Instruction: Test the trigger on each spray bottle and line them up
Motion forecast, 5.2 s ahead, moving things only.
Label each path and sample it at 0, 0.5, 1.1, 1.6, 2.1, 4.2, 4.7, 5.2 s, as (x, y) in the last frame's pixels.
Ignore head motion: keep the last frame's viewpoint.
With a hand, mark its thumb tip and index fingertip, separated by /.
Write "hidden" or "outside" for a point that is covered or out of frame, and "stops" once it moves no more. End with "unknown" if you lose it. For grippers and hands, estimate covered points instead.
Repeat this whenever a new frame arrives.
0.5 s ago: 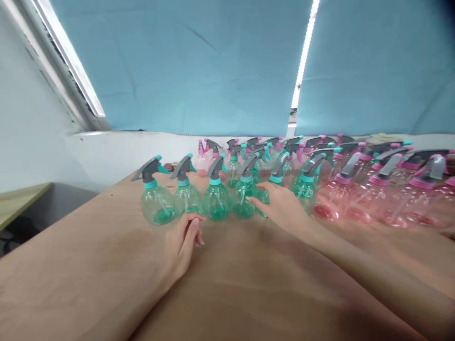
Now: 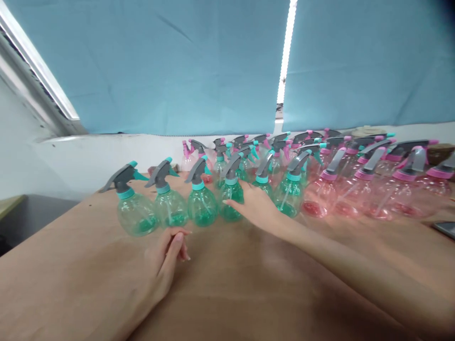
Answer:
green spray bottle with grey trigger: (232, 194) (231, 195) (242, 217) (268, 240) (317, 232) hidden (343, 242) (341, 241)
left hand: (180, 235)/(188, 237) (188, 236)/(195, 240) (237, 212)/(228, 197) (278, 211)/(273, 192) (315, 206)/(315, 196) unknown
right hand: (228, 200)/(238, 180) (226, 203)/(236, 186) (239, 231)/(239, 208) (264, 276)/(257, 228) (328, 285)/(304, 235) (341, 261)/(316, 230) (342, 261)/(316, 230) (342, 255)/(317, 229)

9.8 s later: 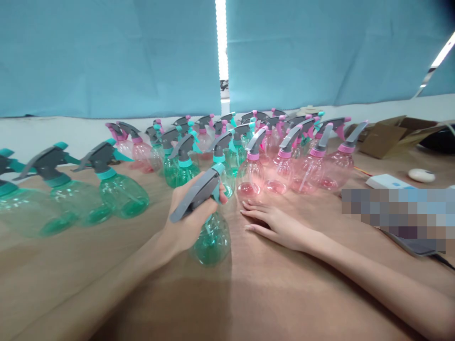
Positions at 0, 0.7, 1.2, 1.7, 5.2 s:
left hand: (216, 201)/(222, 199) (221, 199)/(233, 174) (225, 197)/(233, 174) (221, 198)/(232, 179) (216, 202)/(223, 193)

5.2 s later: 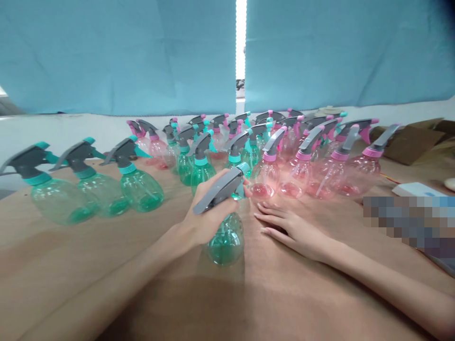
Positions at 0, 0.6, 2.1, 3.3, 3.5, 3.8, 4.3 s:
green spray bottle with grey trigger: (225, 228) (222, 229) (181, 246) (169, 188) (169, 186) (168, 185) (170, 180)
left hand: (235, 201)/(242, 192) (237, 202)/(246, 191) (192, 212)/(191, 194) (130, 234)/(135, 227) stops
right hand: (264, 232)/(253, 216) (264, 232)/(253, 216) (160, 290)/(180, 222) (156, 203)/(170, 168) (157, 201)/(169, 163) (157, 199)/(169, 160) (178, 203)/(183, 195)

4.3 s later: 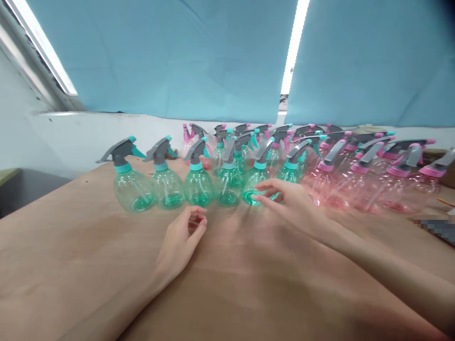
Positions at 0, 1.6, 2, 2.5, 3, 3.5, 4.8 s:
green spray bottle with grey trigger: (257, 179) (300, 253) (305, 246) (303, 233) (289, 224) (291, 224) hidden
left hand: (204, 220)/(205, 216) (342, 226)/(324, 195) (335, 217)/(340, 197) (330, 204)/(334, 203) (315, 198)/(322, 175) (317, 196)/(326, 175) unknown
right hand: (257, 195)/(255, 189) (308, 289)/(299, 242) (336, 267)/(314, 224) (326, 250)/(308, 219) (324, 246)/(304, 216) (323, 241)/(304, 216) (323, 240)/(304, 215)

